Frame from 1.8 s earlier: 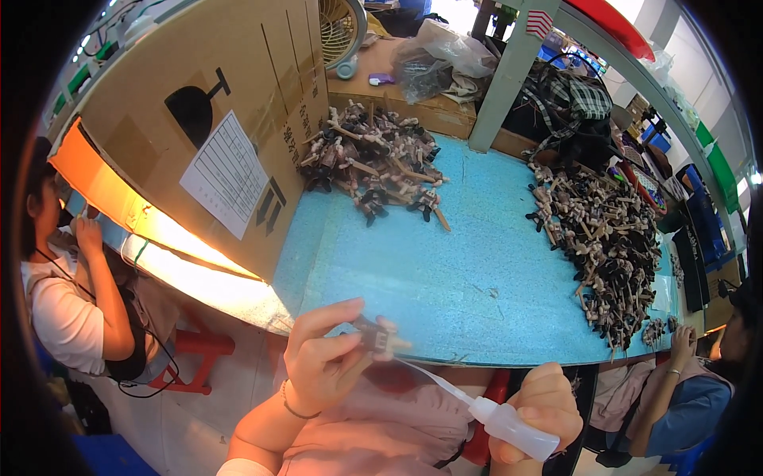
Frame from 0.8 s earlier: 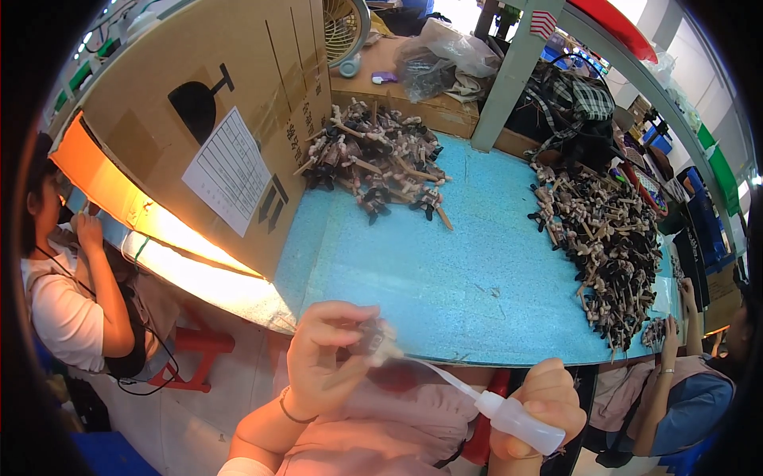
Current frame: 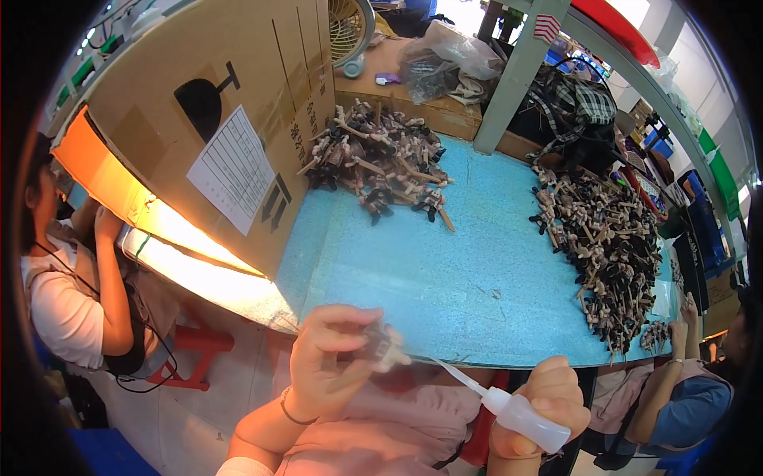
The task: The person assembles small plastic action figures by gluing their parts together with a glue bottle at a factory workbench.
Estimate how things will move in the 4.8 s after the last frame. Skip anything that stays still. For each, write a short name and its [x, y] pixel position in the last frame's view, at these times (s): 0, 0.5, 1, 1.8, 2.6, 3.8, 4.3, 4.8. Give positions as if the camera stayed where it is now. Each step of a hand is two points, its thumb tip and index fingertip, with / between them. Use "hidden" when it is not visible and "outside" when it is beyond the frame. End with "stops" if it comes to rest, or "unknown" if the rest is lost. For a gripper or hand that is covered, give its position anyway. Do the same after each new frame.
white plastic glue bottle: [525, 419] [521, 425] [489, 220] [477, 189] stops
small action figure with sword: [383, 346] [382, 347] [350, 338] [163, 344] [325, 338] [391, 356] [387, 344] [379, 332]
small beige figure part: hidden hidden hidden hidden hidden [401, 345] [394, 328] [389, 315]
left hand: [379, 361]/[361, 343] [376, 359]/[357, 344] [358, 351]/[339, 335] [173, 355]/[157, 335] [320, 355]/[312, 332] [382, 378]/[376, 355] [385, 356]/[370, 343] [385, 347]/[374, 332]
right hand: [510, 457]/[545, 400] [501, 462]/[540, 406] [484, 220]/[485, 216] [223, 278]/[221, 266] [365, 314]/[358, 293] [418, 345]/[412, 343] [405, 347]/[411, 337] [397, 363]/[401, 325]

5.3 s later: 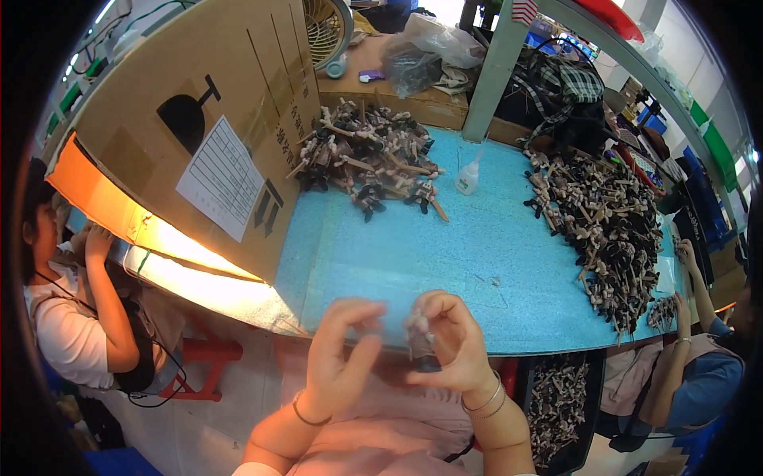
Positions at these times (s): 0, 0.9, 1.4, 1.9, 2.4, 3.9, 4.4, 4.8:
white plastic glue bottle: [467, 178] [467, 178] [467, 178] [467, 178] [467, 178] [561, 335] [540, 401] [530, 402]
small action figure with sword: [421, 343] [423, 342] [439, 341] [557, 268] [649, 236] hidden hidden hidden
small action figure with sword: hidden hidden hidden hidden [357, 205] [397, 327] stops
small beige figure part: [417, 324] [422, 327] [437, 323] hidden hidden hidden hidden hidden
left hand: [374, 336]/[376, 309] [412, 357]/[412, 316] [457, 402]/[429, 309] [404, 277]/[400, 242] [353, 220]/[352, 209] [403, 339]/[376, 323] [394, 334]/[375, 334] [395, 339]/[376, 334]
right hand: [399, 381]/[422, 315] [412, 387]/[424, 314] [427, 376]/[437, 310] [536, 279]/[559, 260] [638, 235]/[656, 226] [556, 352]/[565, 311] [508, 443]/[550, 387] [496, 437]/[538, 386]

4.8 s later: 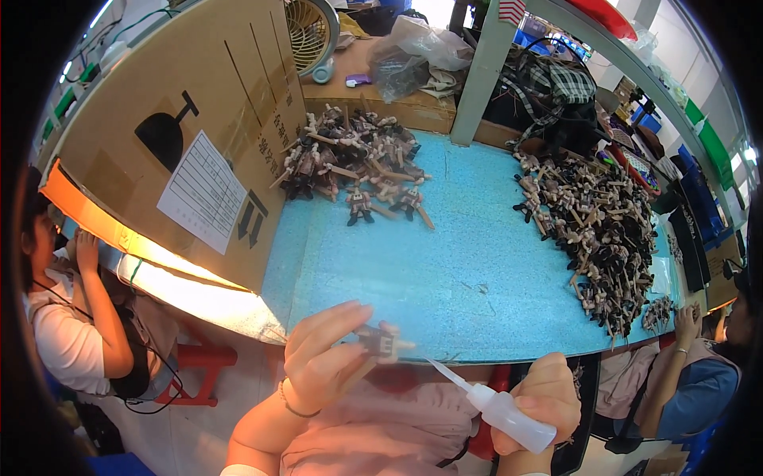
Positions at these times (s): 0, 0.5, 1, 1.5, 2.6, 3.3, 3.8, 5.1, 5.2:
white plastic glue bottle: [510, 418] [512, 426] [511, 428] [515, 421] [528, 409] [518, 413] [489, 222] hidden hidden
small action figure with sword: [381, 343] [381, 343] [377, 344] [373, 342] [371, 345] [370, 344] [339, 345] [202, 381] [201, 381]
left hand: [379, 349]/[356, 346] [379, 349]/[351, 346] [373, 347]/[350, 341] [365, 347]/[346, 335] [370, 356]/[346, 337] [369, 356]/[345, 337] [350, 352]/[325, 339] [192, 391]/[195, 375] [195, 392]/[194, 376]
right hand: [476, 451]/[521, 400] [475, 466]/[519, 410] [474, 465]/[519, 411] [484, 462]/[528, 403] [499, 460]/[535, 392] [487, 463]/[530, 398] [477, 218]/[484, 211] [206, 266]/[208, 266] [204, 281]/[203, 281]

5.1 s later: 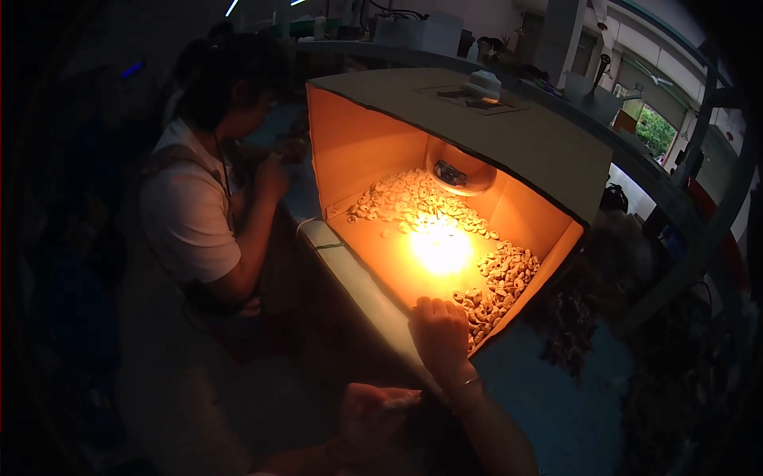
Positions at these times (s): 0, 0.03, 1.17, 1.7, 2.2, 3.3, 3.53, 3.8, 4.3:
small action figure with sword: [397, 403] [396, 404] [526, 441] [516, 432] [518, 431] [544, 443] [547, 449] stops
small beige figure part: hidden hidden [537, 433] [524, 424] [527, 421] [548, 431] [550, 437] stops
left hand: [381, 406]/[385, 393] [383, 408]/[384, 393] [518, 452]/[516, 436] [509, 447]/[518, 428] [511, 438]/[513, 424] [526, 442]/[538, 425] [529, 441]/[547, 427] [533, 451]/[553, 430] [540, 460]/[555, 431]
right hand: [432, 313]/[433, 314] [426, 323]/[427, 323] [541, 437]/[553, 428] [541, 438]/[551, 427] [532, 441]/[545, 428] [526, 461]/[553, 427] [539, 471]/[549, 430] [534, 475]/[545, 432] [543, 465]/[546, 433]

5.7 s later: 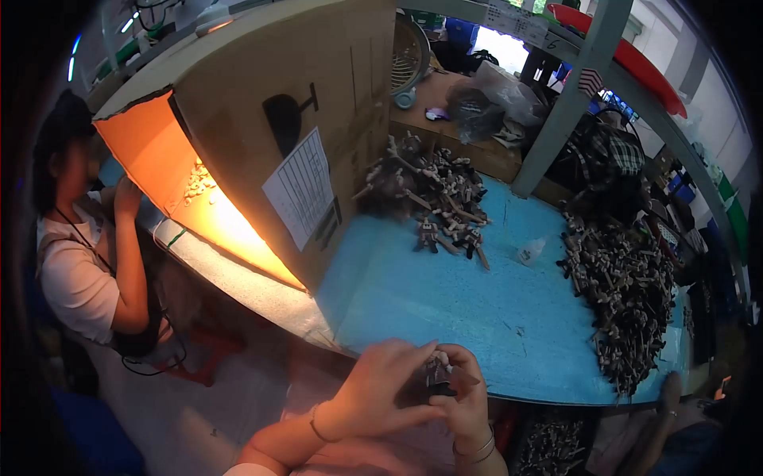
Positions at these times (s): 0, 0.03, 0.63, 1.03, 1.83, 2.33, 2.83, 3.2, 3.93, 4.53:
white plastic glue bottle: [531, 251] [531, 251] [531, 251] [531, 251] [531, 251] [531, 251] [531, 251] [531, 251] [534, 252] [554, 364]
small action figure with sword: [438, 374] [440, 375] [453, 373] [467, 373] [468, 383] [469, 401] [466, 398] [460, 401] [427, 388] [430, 395]
small beige figure part: [439, 357] [441, 359] [452, 359] [466, 359] [469, 369] [469, 384] [468, 380] [459, 385] [425, 374] [427, 379]
left hand: [441, 414]/[438, 345] [440, 415]/[437, 344] [439, 402]/[433, 339] [451, 400]/[451, 343] [463, 421]/[462, 357] [457, 440]/[465, 373] [454, 435]/[462, 367] [450, 437]/[461, 375] [425, 421]/[423, 361] [427, 427]/[427, 369]
right hand: [423, 401]/[444, 349] [426, 401]/[445, 349] [451, 398]/[454, 351] [464, 397]/[466, 349] [469, 407]/[471, 360] [463, 430]/[478, 371] [459, 429]/[484, 377] [461, 433]/[469, 381] [520, 259]/[543, 246] [552, 381]/[561, 358]

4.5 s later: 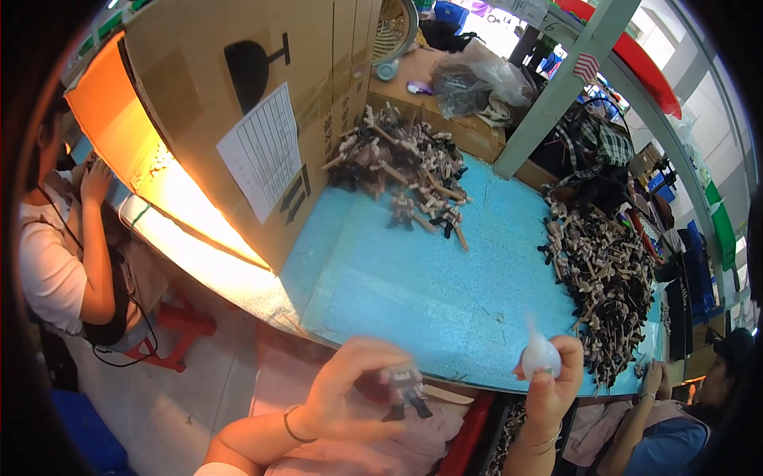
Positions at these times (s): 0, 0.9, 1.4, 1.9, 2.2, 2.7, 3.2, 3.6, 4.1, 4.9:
white plastic glue bottle: [540, 356] [503, 442] [491, 437] [484, 430] [487, 429] [486, 425] [495, 426] [491, 421] [491, 424] [530, 320]
small action figure with sword: [404, 388] [409, 404] [410, 404] [410, 404] [411, 403] [407, 403] [407, 403] [407, 403] [408, 403] [398, 390]
small beige figure part: [401, 370] [405, 385] [406, 385] [405, 384] [407, 383] [402, 382] [403, 382] [403, 383] [403, 383] [394, 372]
left hand: [403, 423]/[401, 360] [403, 440]/[407, 374] [405, 438]/[408, 372] [408, 438]/[411, 374] [407, 438]/[411, 372] [404, 438]/[409, 372] [404, 437]/[408, 373] [405, 438]/[408, 373] [405, 437]/[409, 372] [398, 426]/[396, 365]
right hand: [537, 374]/[545, 348] outside/[543, 449] outside/[531, 450] outside/[521, 453] outside/[525, 452] outside/[527, 447] outside/[535, 443] outside/[533, 440] outside/[534, 442] [542, 333]/[540, 319]

